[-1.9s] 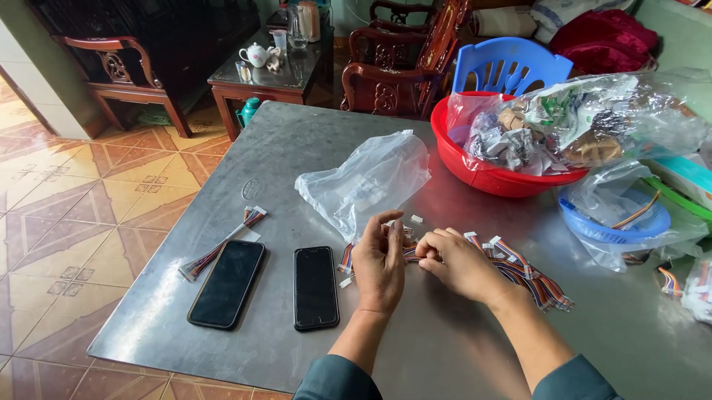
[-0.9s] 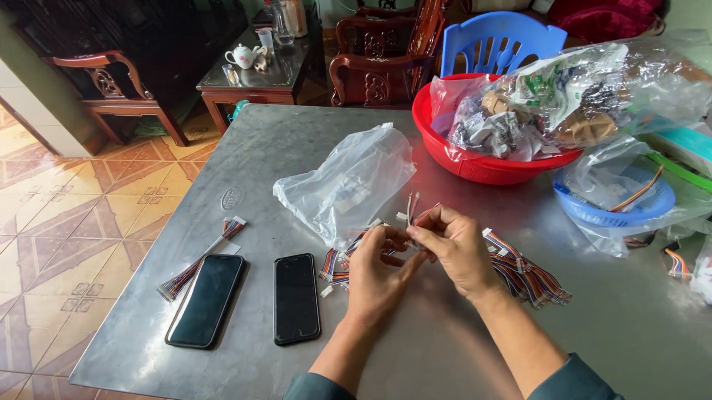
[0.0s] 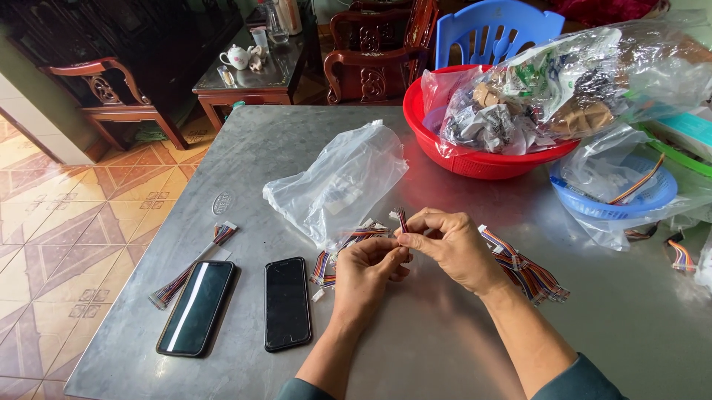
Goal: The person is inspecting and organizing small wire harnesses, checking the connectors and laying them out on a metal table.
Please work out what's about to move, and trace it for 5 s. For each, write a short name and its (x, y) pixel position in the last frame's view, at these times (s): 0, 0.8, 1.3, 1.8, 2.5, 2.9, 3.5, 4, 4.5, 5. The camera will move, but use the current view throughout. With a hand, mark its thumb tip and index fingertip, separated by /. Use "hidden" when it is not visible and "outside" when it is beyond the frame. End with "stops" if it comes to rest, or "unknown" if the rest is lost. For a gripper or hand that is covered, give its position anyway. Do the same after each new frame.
multicolored wire harness: (403, 228) (404, 234) (399, 230) (395, 257) (398, 233) (399, 230) (408, 234) (388, 225) (385, 223) (391, 227)
left hand: (407, 248)/(405, 244) (411, 257)/(411, 254) (405, 247)/(407, 250) (392, 238)/(391, 240) (409, 254)/(403, 254) (406, 248)/(401, 257) (408, 250)/(411, 249) (390, 238)/(390, 239) (390, 237)/(391, 239) (396, 241)/(394, 244)
right hand: (395, 237)/(396, 242) (389, 233)/(395, 240) (389, 229)/(393, 236) (379, 256)/(386, 262) (391, 229)/(398, 242) (393, 226)/(406, 241) (410, 215)/(412, 217) (392, 232)/(392, 229) (396, 229)/(394, 232) (390, 237)/(390, 237)

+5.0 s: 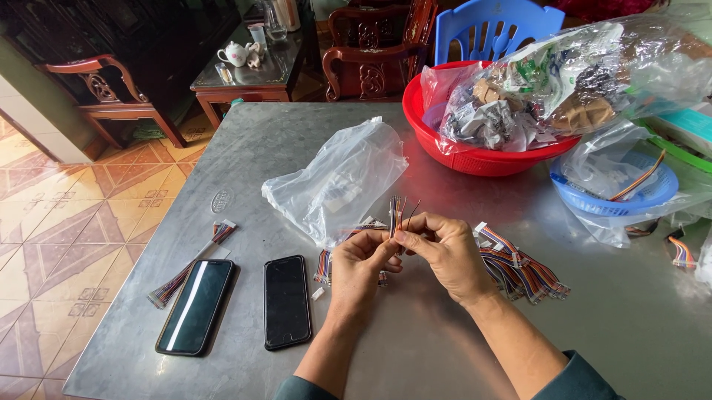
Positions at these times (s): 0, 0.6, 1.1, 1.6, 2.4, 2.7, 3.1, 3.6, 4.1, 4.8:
multicolored wire harness: (395, 224) (394, 225) (397, 225) (401, 223) (409, 228) (423, 219) (407, 225) (414, 230) (439, 211) (432, 205)
left hand: (399, 239)/(398, 241) (397, 236)/(399, 239) (400, 236)/(401, 237) (397, 236)/(406, 244) (404, 241)/(411, 246) (375, 232)/(384, 226) (358, 242)/(374, 227) (377, 254)/(390, 239) (407, 265)/(407, 269) (407, 251)/(408, 250)
right hand: (394, 234)/(394, 234) (395, 230)/(397, 228) (398, 229)/(399, 230) (403, 232)/(401, 232) (402, 225)/(399, 232) (416, 215)/(403, 215) (398, 231)/(398, 230) (411, 230)/(419, 241) (429, 207)/(429, 212) (423, 219)/(431, 223)

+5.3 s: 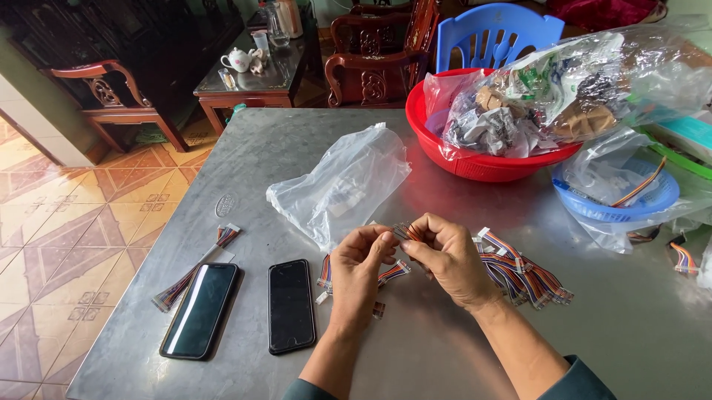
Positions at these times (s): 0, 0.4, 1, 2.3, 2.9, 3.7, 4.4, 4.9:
multicolored wire harness: (414, 233) (407, 236) (427, 225) (423, 231) (423, 230) (421, 230) (415, 234) (413, 230)
left hand: (391, 233)/(392, 231) (390, 232)/(392, 236) (388, 233)/(393, 231) (394, 238)/(392, 216) (395, 239)/(394, 217) (393, 239)/(392, 219) (393, 239)/(389, 226) (389, 232)/(391, 232)

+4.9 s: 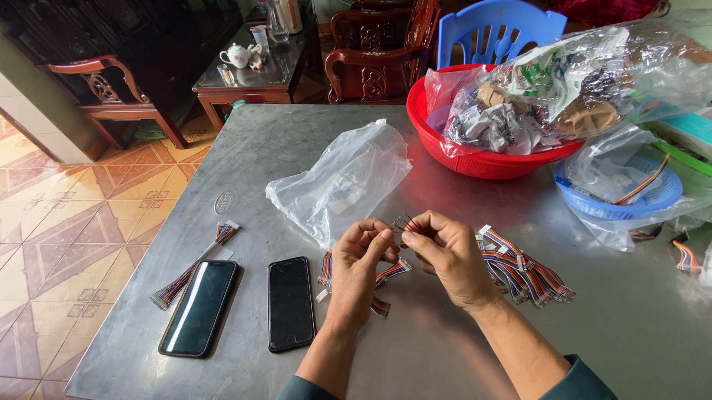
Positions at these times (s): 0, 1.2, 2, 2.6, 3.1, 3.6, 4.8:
left hand: (389, 230)/(392, 230) (397, 240)/(397, 219) (394, 235)/(394, 214) (393, 236)/(394, 214) (393, 236)/(394, 214) (393, 236)/(394, 215) (392, 231)/(394, 230)
right hand: (405, 234)/(404, 239) (413, 237)/(420, 242) (408, 235)/(410, 237) (407, 233)/(411, 237) (407, 232)/(409, 237) (403, 233)/(408, 237) (402, 235)/(402, 237)

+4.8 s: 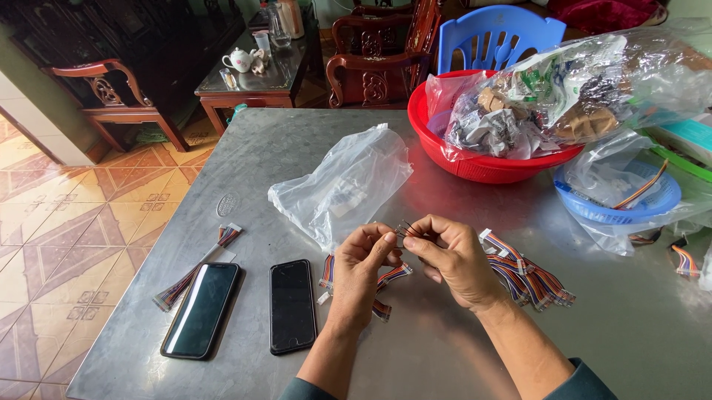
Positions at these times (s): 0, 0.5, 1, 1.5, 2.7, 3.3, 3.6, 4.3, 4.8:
left hand: (393, 234)/(395, 233) (402, 245)/(400, 229) (403, 245)/(401, 223) (403, 244)/(401, 222) (397, 241)/(396, 220) (399, 243)/(398, 221) (393, 243)/(394, 223) (391, 234)/(393, 232) (397, 242)/(396, 229)
right hand: (403, 238)/(404, 240) (412, 238)/(413, 238) (412, 244)/(417, 245) (412, 241)/(415, 243) (407, 238)/(412, 239) (409, 239)/(414, 242) (404, 240)/(405, 241) (403, 237)/(403, 240) (409, 239)/(413, 238)

